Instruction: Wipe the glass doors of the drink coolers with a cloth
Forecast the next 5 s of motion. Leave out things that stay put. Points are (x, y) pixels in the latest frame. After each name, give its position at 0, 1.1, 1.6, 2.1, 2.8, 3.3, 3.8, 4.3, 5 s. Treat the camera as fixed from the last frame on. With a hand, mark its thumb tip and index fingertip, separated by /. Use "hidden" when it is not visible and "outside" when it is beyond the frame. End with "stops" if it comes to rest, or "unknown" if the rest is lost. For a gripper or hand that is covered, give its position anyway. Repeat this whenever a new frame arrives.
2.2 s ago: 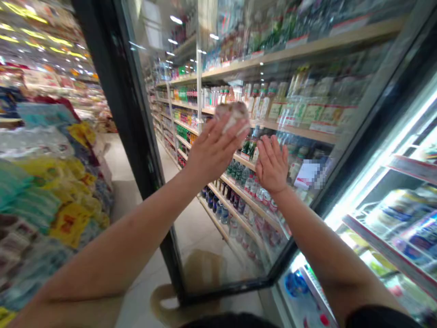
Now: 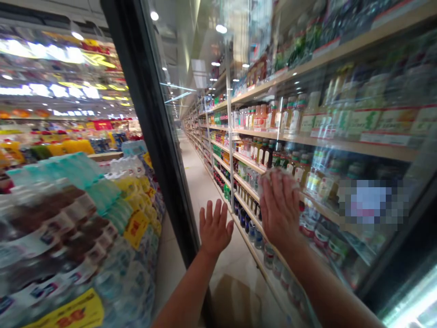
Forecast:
crumpled white and brown cloth: (279, 182) (263, 199) (306, 184) (331, 194) (357, 209) (351, 186) (280, 188) (252, 202) (299, 184)
left hand: (230, 218)/(226, 204) (231, 212)/(226, 198) stops
right hand: (262, 205)/(264, 184) (255, 216)/(252, 197) (286, 203)/(299, 185) (306, 212)/(327, 196) (332, 221)/(357, 207) (327, 202)/(350, 185) (265, 206)/(267, 188) (249, 215)/(241, 200) (282, 203)/(288, 186)

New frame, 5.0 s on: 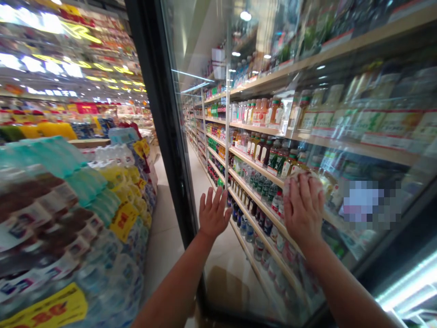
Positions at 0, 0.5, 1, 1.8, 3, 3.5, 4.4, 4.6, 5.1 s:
crumpled white and brown cloth: (302, 183) (340, 199) (305, 205) (260, 201) (309, 203) (317, 218) (275, 202) (312, 199) (338, 223)
right hand: (283, 201)/(292, 185) (316, 214)/(334, 200) (291, 212)/(303, 197) (251, 216)/(246, 197) (293, 215)/(304, 200) (305, 223)/(316, 210) (269, 219)/(266, 200) (295, 215)/(306, 199) (321, 230)/(338, 218)

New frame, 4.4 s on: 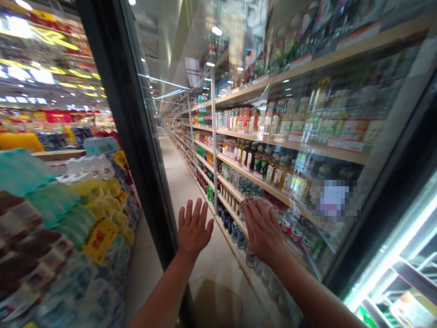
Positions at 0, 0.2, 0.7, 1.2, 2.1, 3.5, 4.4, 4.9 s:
crumpled white and brown cloth: (254, 206) (286, 200) (311, 221) (319, 211) (216, 198) (195, 199) (231, 196) (237, 222)
left hand: (211, 217)/(206, 204) (210, 217)/(205, 204) (207, 217)/(202, 204) (206, 217)/(203, 204) (217, 236)/(216, 209) (207, 214)/(204, 197) (247, 230)/(238, 197) (201, 223)/(195, 207)
right hand: (249, 222)/(244, 205) (273, 217)/(280, 201) (298, 229)/(309, 216) (302, 222)/(314, 207) (221, 224)/(219, 199) (259, 226)/(257, 212) (254, 229)/(254, 219) (229, 235)/(222, 220)

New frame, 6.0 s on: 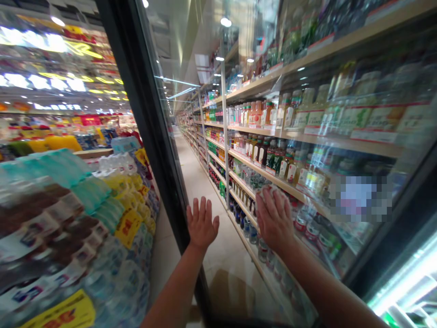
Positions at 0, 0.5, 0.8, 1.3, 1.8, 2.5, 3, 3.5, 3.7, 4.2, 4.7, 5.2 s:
crumpled white and brown cloth: (273, 197) (288, 215) (315, 203) (321, 219) (286, 198) (233, 203) (278, 197) (332, 203) (319, 198) (284, 204) (215, 203) (216, 210)
framed glass cooler door: (272, 162) (272, 162) (272, 162) (272, 162) (272, 162) (272, 162) (272, 162) (272, 162) (272, 162) (272, 162) (225, 172) (227, 174)
left hand: (217, 215)/(209, 202) (217, 215)/(210, 202) (217, 215)/(210, 201) (218, 215)/(210, 201) (217, 214)/(210, 202) (217, 215)/(210, 202) (217, 215)/(210, 202) (219, 217)/(211, 202) (221, 218)/(214, 200) (221, 220)/(213, 200) (189, 218)/(177, 195) (183, 209)/(176, 188)
right hand: (259, 215)/(255, 199) (277, 223)/(279, 209) (296, 215)/(309, 200) (306, 218)/(320, 204) (273, 209)/(278, 194) (228, 214)/(220, 199) (265, 208)/(267, 191) (314, 215)/(330, 197) (301, 212)/(316, 192) (271, 220)/(276, 199) (207, 223)/(203, 205) (208, 226)/(207, 209)

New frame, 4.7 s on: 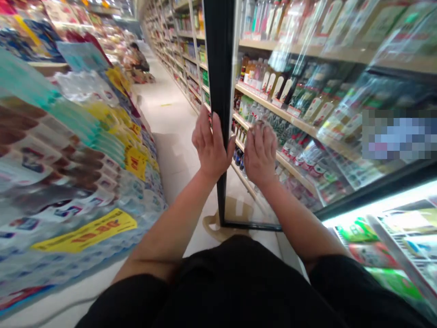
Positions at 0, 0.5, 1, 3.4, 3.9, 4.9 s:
crumpled white and brown cloth: (262, 130) (256, 140) (255, 141) hidden hidden hidden
left hand: (238, 143)/(219, 115) (230, 133)/(215, 106) (230, 133)/(217, 106) unknown
right hand: (248, 152)/(247, 132) (247, 156)/(243, 140) (245, 158)/(241, 142) unknown

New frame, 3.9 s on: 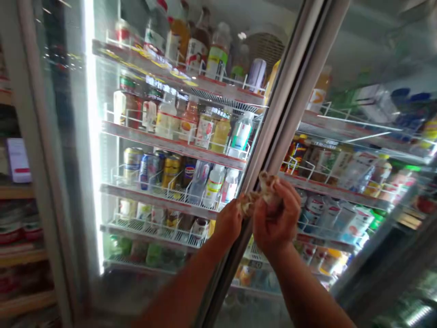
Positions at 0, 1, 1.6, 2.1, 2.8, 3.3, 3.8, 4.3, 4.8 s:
crumpled white and brown cloth: (262, 195) (213, 139) (157, 126) (138, 119) (146, 128) (143, 119) (131, 158) (134, 185) (186, 190)
left hand: (243, 208)/(245, 197) (125, 202)/(133, 185) (116, 177)/(121, 160) (115, 177)/(119, 160) (116, 179)/(120, 161) (116, 178)/(118, 160) (97, 182)/(88, 157) (145, 197)/(146, 183) (186, 203)/(193, 191)
right hand: (263, 202)/(280, 180) (202, 148)/(209, 125) (146, 126)/(163, 109) (131, 127)/(141, 107) (136, 124)/(162, 115) (142, 130)/(143, 104) (127, 168)/(126, 145) (204, 209)/(206, 195) (205, 214)/(206, 201)

